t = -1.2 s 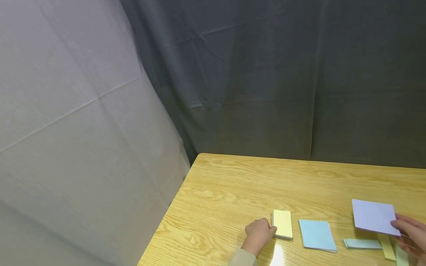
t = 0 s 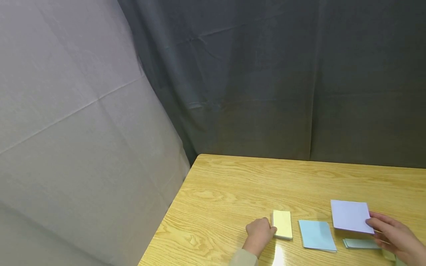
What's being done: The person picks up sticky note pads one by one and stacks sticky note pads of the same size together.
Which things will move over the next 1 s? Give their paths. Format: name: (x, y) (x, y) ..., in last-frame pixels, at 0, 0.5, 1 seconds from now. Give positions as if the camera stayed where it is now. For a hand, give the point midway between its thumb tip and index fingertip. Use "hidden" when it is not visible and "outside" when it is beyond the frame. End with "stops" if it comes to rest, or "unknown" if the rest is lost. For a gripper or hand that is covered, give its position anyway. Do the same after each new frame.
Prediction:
large lavender sticky note pad: (351, 216) (342, 217) (332, 218)

